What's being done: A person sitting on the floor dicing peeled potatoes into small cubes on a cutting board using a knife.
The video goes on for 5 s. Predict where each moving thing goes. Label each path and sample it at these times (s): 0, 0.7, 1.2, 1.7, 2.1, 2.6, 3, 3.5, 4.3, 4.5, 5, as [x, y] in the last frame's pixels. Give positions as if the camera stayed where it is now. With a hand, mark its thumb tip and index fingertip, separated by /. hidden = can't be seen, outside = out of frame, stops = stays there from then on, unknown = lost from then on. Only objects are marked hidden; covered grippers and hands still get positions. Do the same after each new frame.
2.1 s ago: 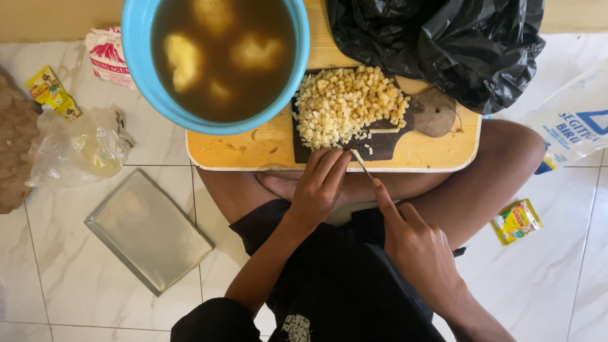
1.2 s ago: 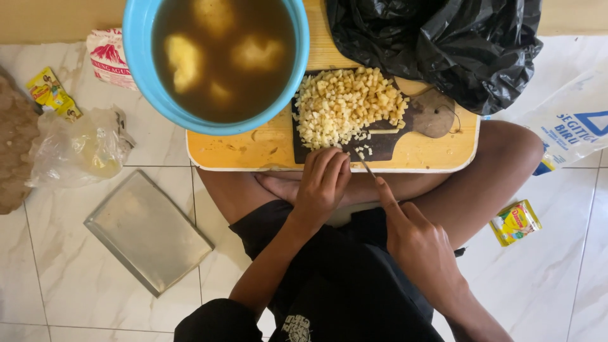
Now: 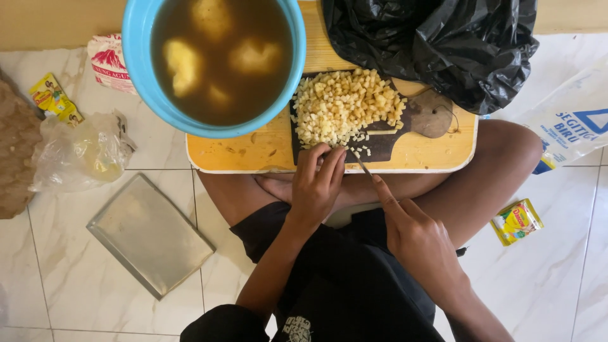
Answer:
small knife with green handle: [373, 178] [367, 176] [381, 174] [398, 173] [396, 174] [392, 173] [414, 172] [425, 171] [429, 169] [435, 167] [445, 176]
left hand: [342, 156]/[342, 145] [342, 157]/[341, 148] [343, 154]/[344, 144] [349, 169]/[348, 163] [358, 167]/[355, 165] [339, 160]/[367, 146] [337, 160]/[367, 146] [350, 161]/[364, 135] [374, 159]/[365, 131] [371, 159]/[364, 136] [392, 166]/[391, 150]
right hand: [393, 212]/[378, 175] [389, 212]/[373, 171] [397, 208]/[384, 172] [406, 198]/[390, 168] [404, 197]/[386, 170] [396, 192]/[385, 167] [417, 195]/[410, 169] [428, 196]/[427, 165] [431, 194]/[433, 165] [437, 191]/[441, 162] [441, 197]/[452, 166]

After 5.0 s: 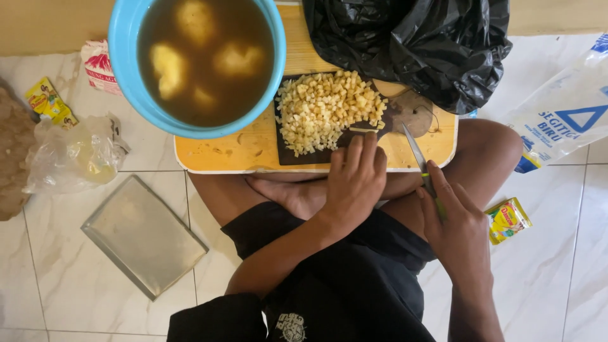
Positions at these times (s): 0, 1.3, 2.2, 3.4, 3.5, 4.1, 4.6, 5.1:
small knife with green handle: [425, 172] [415, 179] [370, 173] [368, 175] [367, 175] [367, 177] [370, 172] [360, 175]
left hand: [375, 164]/[374, 148] [352, 146]/[352, 146] [338, 163]/[345, 144] [335, 164]/[342, 145] [335, 164]/[343, 145] [334, 164]/[342, 146] [332, 166]/[341, 146] [333, 161]/[339, 147]
right hand: [421, 193]/[431, 163] [417, 199]/[422, 171] [389, 209]/[375, 171] [386, 212]/[373, 173] [385, 212]/[372, 172] [384, 214]/[373, 175] [386, 210]/[378, 168] [378, 213]/[366, 172]

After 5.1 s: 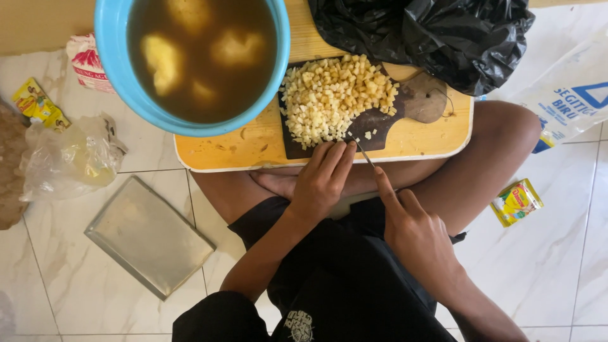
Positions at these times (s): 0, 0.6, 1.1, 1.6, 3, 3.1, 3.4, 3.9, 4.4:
small knife with green handle: [375, 169] [376, 176] [380, 172] [380, 167] [384, 171] [382, 172] [380, 171] [392, 178] [403, 168]
left hand: [347, 156]/[352, 141] [344, 159]/[350, 144] [353, 150]/[352, 140] [354, 152]/[354, 141] [354, 152]/[355, 140] [357, 150]/[358, 137] [355, 149]/[356, 137] [354, 150]/[352, 143] [354, 150]/[395, 137]
right hand: [395, 208]/[381, 166] [398, 217]/[382, 175] [399, 215]/[387, 171] [399, 208]/[387, 164] [400, 212]/[390, 168] [399, 213]/[388, 169] [399, 213]/[386, 169] [402, 200]/[383, 168] [406, 196]/[394, 165]

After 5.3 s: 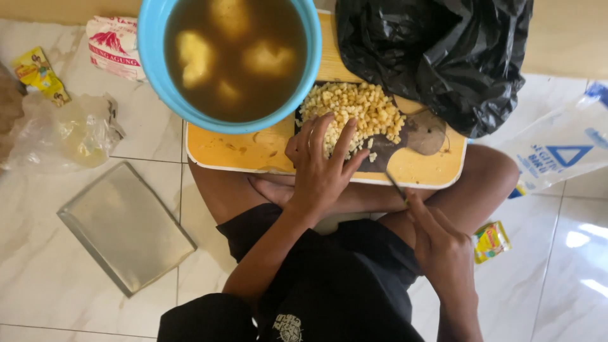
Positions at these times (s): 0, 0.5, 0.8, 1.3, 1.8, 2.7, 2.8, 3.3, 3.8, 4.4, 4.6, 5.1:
small knife with green handle: [406, 198] [392, 182] [392, 175] [388, 184] [405, 189] [416, 187] [415, 185] [415, 174] [413, 166] [424, 149] [425, 148] [437, 150]
left hand: [368, 149]/[354, 120] [346, 162]/[315, 115] [351, 177]/[313, 109] [327, 174]/[297, 115] [338, 174]/[297, 118] [348, 173]/[300, 122] [351, 173]/[305, 121] [341, 166]/[352, 142] [344, 153]/[344, 149] [355, 155]/[319, 112] [357, 153]/[319, 109] [388, 106]/[379, 78]
right hand: [415, 219]/[411, 190] [423, 205]/[398, 179] [429, 211]/[400, 173] [427, 212]/[395, 181] [445, 224]/[412, 187] [432, 205]/[423, 181] [431, 205]/[422, 180] [424, 187]/[422, 164] [417, 181]/[421, 164] [425, 157]/[423, 151] [422, 156]/[422, 151] [434, 158]/[432, 153]

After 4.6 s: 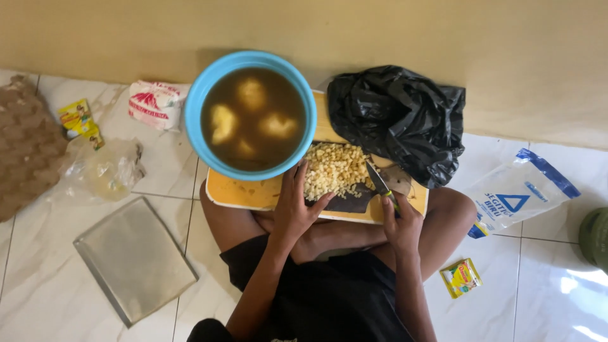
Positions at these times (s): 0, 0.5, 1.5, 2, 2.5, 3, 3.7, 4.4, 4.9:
pile of diced potato: [335, 169] [335, 169] [335, 169] [335, 169] [335, 169] [335, 169] [352, 170] [352, 174] [348, 179]
left hand: [334, 194]/[306, 159] [357, 160]/[350, 140] [358, 143]/[346, 140] [365, 142]/[348, 141] [369, 137]/[352, 140] [367, 139]/[354, 149] [351, 164]/[353, 158] [351, 159]/[355, 146] [353, 147]/[358, 140]
right hand: [385, 199]/[385, 195] [394, 200]/[392, 196] [395, 206]/[394, 205] [396, 205]/[395, 201] [394, 204]/[395, 201] [394, 204]/[394, 200] stops

